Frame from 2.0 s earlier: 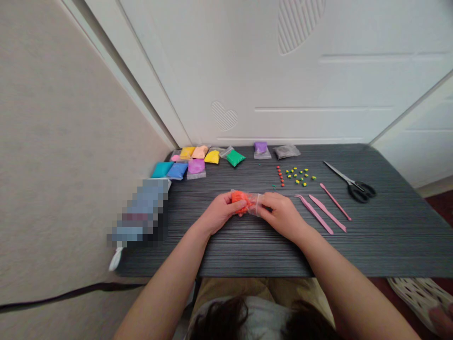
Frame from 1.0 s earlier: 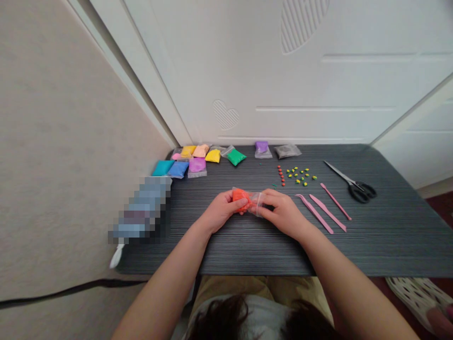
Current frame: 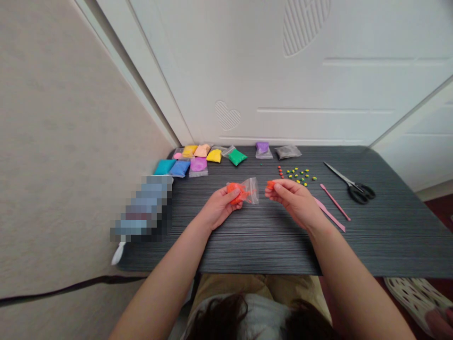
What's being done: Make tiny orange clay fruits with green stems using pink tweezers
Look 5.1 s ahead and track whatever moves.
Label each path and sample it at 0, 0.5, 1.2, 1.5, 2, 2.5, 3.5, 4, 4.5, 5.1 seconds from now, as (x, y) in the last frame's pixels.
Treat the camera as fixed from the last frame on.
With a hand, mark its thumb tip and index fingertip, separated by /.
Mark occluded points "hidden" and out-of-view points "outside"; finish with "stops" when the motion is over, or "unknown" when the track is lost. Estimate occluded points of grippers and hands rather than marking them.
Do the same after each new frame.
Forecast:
small piece of orange clay: (270, 185) (281, 188) hidden hidden hidden hidden hidden hidden hidden hidden
right hand: (275, 187)/(269, 185) (283, 184)/(285, 191) (319, 160)/(313, 158) (310, 172)/(297, 173) (303, 174)/(294, 171) (308, 173)/(298, 169) (318, 171)/(306, 177) (323, 170)/(312, 180) (331, 166)/(319, 174) (294, 160)/(283, 162)

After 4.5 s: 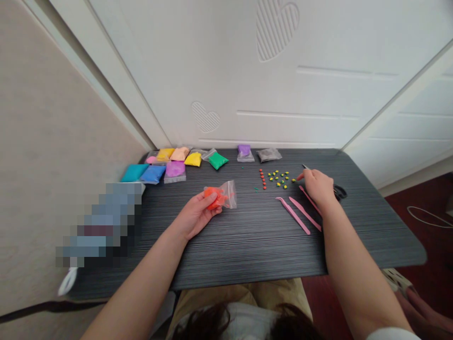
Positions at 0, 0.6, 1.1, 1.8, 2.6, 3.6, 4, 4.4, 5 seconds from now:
zip bag of orange clay: (220, 196) (219, 195) (220, 196) (220, 196) (220, 196) (221, 204) (203, 181) (205, 178) (204, 171)
left hand: (217, 196)/(221, 192) (216, 196)/(219, 193) (216, 196)/(220, 193) (217, 196)/(220, 194) (217, 196)/(221, 194) (222, 203)/(224, 205) (205, 183)/(200, 176) (200, 176)/(190, 167) (220, 177)/(219, 172)
right hand: (307, 169)/(297, 177) (273, 164)/(263, 165) (273, 167)/(264, 172) (274, 175)/(266, 180) (255, 192)/(247, 188) (228, 209)/(229, 210) (238, 199)/(234, 191) (238, 189)/(227, 203) (229, 205)/(227, 202)

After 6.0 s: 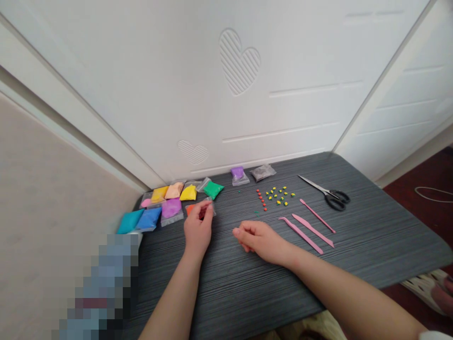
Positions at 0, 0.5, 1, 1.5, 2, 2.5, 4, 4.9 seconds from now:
small piece of orange clay: (233, 232) (238, 227) (249, 221) (261, 213) (259, 212) (253, 210) hidden (254, 220)
left hand: (212, 207)/(212, 203) (211, 207)/(212, 203) (211, 207)/(212, 203) (211, 207)/(212, 203) (211, 207)/(212, 203) (204, 213)/(210, 209) (212, 220)/(214, 214) (224, 236)/(216, 220)
right hand: (235, 234)/(242, 247) (237, 231)/(233, 223) (252, 209)/(252, 223) (262, 201)/(259, 218) (260, 201)/(262, 223) (254, 206)/(251, 209) (251, 211)/(249, 215) (250, 213)/(253, 220)

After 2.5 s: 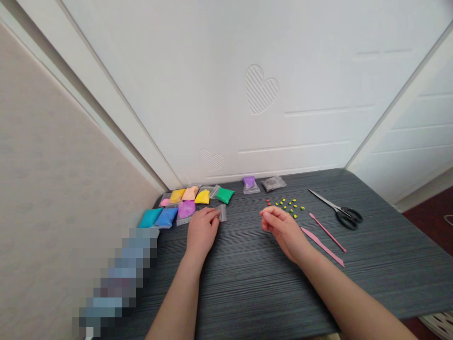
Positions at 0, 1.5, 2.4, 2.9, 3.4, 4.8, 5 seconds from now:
small piece of orange clay: (263, 217) hidden (264, 226) (273, 252) (254, 243) (273, 224) (268, 234)
left hand: (216, 216)/(221, 213) (223, 224)/(225, 219) (233, 241)/(227, 224) (233, 248)/(227, 226) (229, 242)/(225, 223) (224, 235)/(226, 226) (221, 232)/(221, 222)
right hand: (265, 214)/(262, 216) (262, 218)/(260, 222) (261, 219)/(263, 227) (275, 255)/(269, 247) (255, 249)/(254, 245) (276, 218)/(271, 229) (272, 225)/(275, 229)

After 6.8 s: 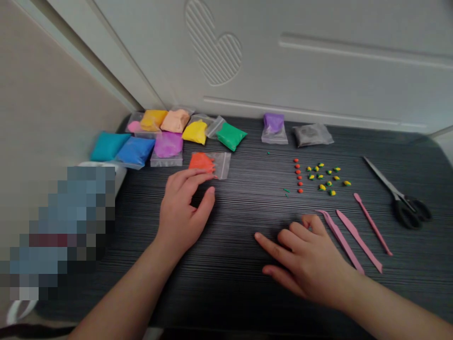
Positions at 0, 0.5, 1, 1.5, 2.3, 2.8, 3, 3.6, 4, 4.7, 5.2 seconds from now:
small piece of orange clay: hidden hidden hidden hidden (250, 242) (260, 230) (259, 228) hidden hidden hidden (251, 232)
right hand: (270, 269)/(257, 236) (267, 272)/(255, 234) (269, 271)/(255, 232) (266, 276)/(253, 234) (265, 284)/(251, 240) (269, 268)/(261, 222) (268, 272)/(258, 226) (266, 273)/(255, 229) (265, 273)/(254, 229) (263, 279)/(253, 230) (262, 276)/(253, 228)

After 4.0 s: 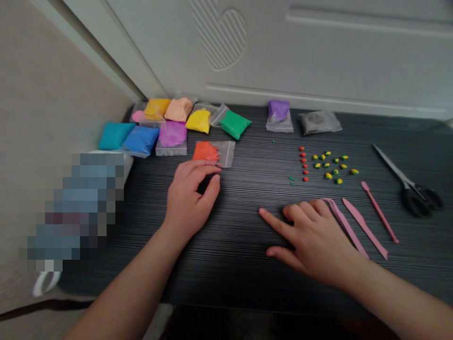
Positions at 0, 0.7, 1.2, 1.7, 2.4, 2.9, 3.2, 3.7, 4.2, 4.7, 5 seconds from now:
small piece of orange clay: hidden hidden (255, 219) hidden hidden (263, 211) (265, 210) (265, 210) (265, 210) (265, 210) (266, 205)
pink plastic clay knife: (365, 228) (365, 228) (365, 228) (365, 228) (365, 228) (365, 228) (365, 228) (365, 228) (361, 221) (366, 213) (391, 225)
left hand: (217, 180)/(222, 172) (217, 180)/(222, 172) (217, 180)/(223, 172) (218, 180)/(223, 172) (218, 179)/(222, 172) (218, 179)/(222, 172) (219, 180)/(222, 170) (228, 188)/(233, 174) (242, 207)/(250, 198) (261, 211)/(265, 208) (262, 210)/(264, 208)
right hand: (269, 257)/(258, 216) (267, 262)/(257, 217) (266, 260)/(257, 215) (267, 257)/(257, 214) (265, 260)/(256, 216) (266, 250)/(262, 207) (291, 227)/(291, 189) (441, 214)/(416, 193) (374, 232)/(359, 220) (378, 225)/(366, 221) (391, 231)/(381, 219)

